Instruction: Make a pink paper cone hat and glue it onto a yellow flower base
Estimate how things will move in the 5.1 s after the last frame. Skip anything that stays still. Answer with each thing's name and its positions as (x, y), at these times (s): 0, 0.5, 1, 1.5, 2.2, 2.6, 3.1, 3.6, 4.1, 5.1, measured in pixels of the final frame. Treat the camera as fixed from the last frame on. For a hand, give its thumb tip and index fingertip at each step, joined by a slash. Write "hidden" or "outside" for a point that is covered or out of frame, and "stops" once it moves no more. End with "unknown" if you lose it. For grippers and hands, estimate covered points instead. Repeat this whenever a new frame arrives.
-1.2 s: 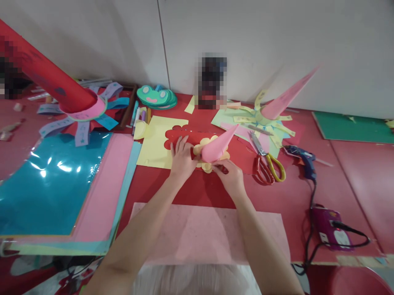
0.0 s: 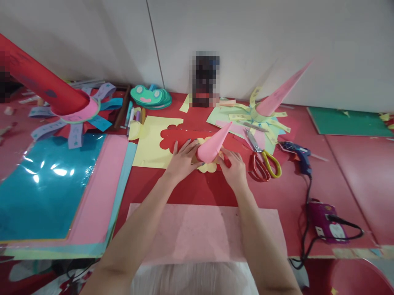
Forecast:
left hand: (201, 160)/(201, 145) (195, 156)/(194, 150) (191, 153)/(194, 147) (192, 152)/(196, 150) (190, 151)/(196, 149) (191, 152)/(200, 145) (200, 165)/(202, 143) (198, 162)/(201, 144) (197, 159)/(201, 145) (194, 156)/(199, 146)
right hand: (220, 156)/(218, 149) (220, 159)/(217, 157) (221, 159)/(217, 159) (225, 153)/(221, 147) (222, 156)/(215, 144) (220, 156)/(214, 145) (220, 156)/(215, 145) (219, 156)/(215, 146) (218, 157)/(214, 146) (220, 161)/(215, 149)

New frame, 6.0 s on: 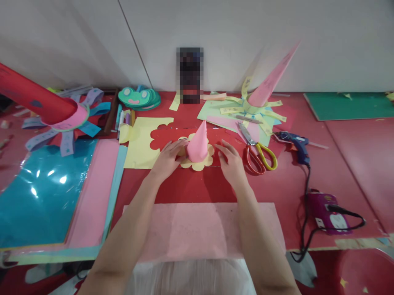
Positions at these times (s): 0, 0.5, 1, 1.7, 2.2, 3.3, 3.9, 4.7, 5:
pink paper cone on yellow flower base: (198, 147) (200, 145) (201, 144) (202, 142) stops
left hand: (183, 154)/(189, 142) (184, 155)/(189, 141) (186, 155)/(189, 142) (189, 155)/(188, 142) (180, 151)/(183, 138) (183, 151)/(183, 152) (183, 149)/(184, 152) (184, 151)/(183, 143) (185, 152)/(183, 141)
right hand: (221, 153)/(214, 145) (209, 154)/(210, 144) (214, 155)/(212, 152) (201, 161)/(195, 159) (200, 163)/(193, 161) (199, 163)/(193, 160) (199, 162)/(191, 159) (201, 161)/(194, 159) (201, 162)/(195, 159)

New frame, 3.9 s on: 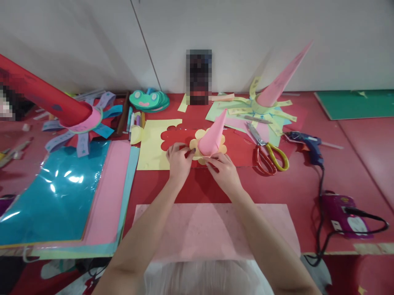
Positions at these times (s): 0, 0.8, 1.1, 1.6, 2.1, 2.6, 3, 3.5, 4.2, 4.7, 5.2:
narrow yellow paper strip: (198, 157) (199, 156) (200, 156) (199, 156) (199, 155) (199, 153) (200, 152) (202, 153) (200, 150) stops
left hand: (193, 149)/(193, 152) (194, 151)/(193, 143) (194, 152)/(192, 141) (194, 152)/(191, 138) (195, 153)/(192, 138) (195, 153)/(195, 138) (199, 156)/(200, 144) stops
right hand: (209, 162)/(202, 159) (211, 161)/(204, 159) (211, 162)/(204, 159) (209, 162)/(204, 159) (207, 162)/(203, 158) (206, 162)/(203, 160) (207, 162)/(202, 159) (230, 146)/(227, 145) (226, 138)/(224, 139) (226, 141)/(221, 139) (224, 152)/(220, 141)

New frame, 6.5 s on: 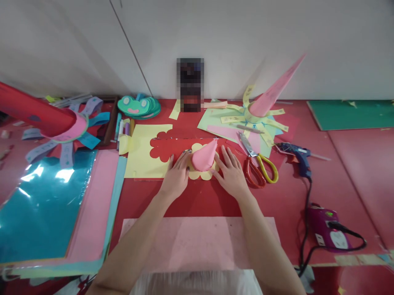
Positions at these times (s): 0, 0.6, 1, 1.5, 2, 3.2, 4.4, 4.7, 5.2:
left hand: (185, 168)/(192, 153) (187, 163)/(190, 151) (188, 162)/(191, 153) (187, 159)/(190, 153) (186, 157)/(189, 151) (189, 164)/(190, 154) (196, 169)/(190, 153) stops

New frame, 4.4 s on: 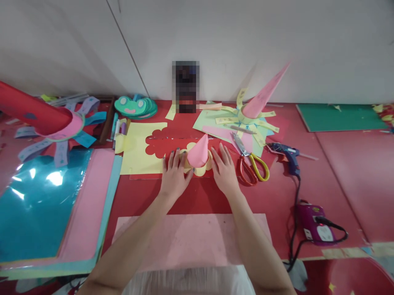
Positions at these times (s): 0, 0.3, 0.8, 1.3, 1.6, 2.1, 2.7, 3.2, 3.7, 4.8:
blue hot glue gun: (289, 154) (289, 154) (289, 154) (289, 154) (289, 154) (289, 154) (289, 154) (287, 153) (308, 141) (199, 124)
left hand: (191, 168)/(186, 153) (191, 168)/(186, 153) (192, 168)/(186, 154) (185, 164)/(186, 153) (185, 164)/(186, 153) (184, 164)/(188, 152) (183, 163)/(186, 155) (184, 163)/(186, 154) stops
right hand: (213, 161)/(210, 148) (222, 159)/(217, 149) (223, 160)/(218, 154) (206, 172)/(200, 164) (191, 177)/(188, 168) (193, 175)/(190, 166) (197, 176)/(193, 169) (290, 160)/(293, 169) (307, 152)/(307, 151) (202, 131)/(199, 119)

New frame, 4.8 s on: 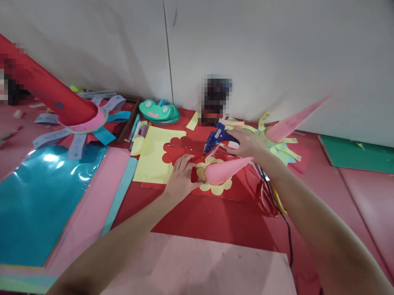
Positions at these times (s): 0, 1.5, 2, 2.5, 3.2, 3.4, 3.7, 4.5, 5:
blue hot glue gun: (220, 138) (214, 148) (219, 142) (221, 141) (226, 137) (231, 134) (236, 134) (290, 182) (283, 188)
left hand: (201, 179)/(198, 168) (202, 180)/(198, 167) (201, 181)/(199, 171) (201, 180)/(201, 170) (201, 180)/(201, 171) (201, 180)/(201, 171) (201, 180)/(201, 172) (202, 183)/(203, 167) (206, 190)/(204, 171)
right hand: (225, 146)/(222, 133) (222, 150)/(215, 144) (224, 150)/(221, 139) (224, 151)/(224, 138) (227, 146)/(228, 137) (230, 142)/(234, 132) (235, 143)/(240, 132) (276, 189)/(289, 186) (270, 192)/(280, 188)

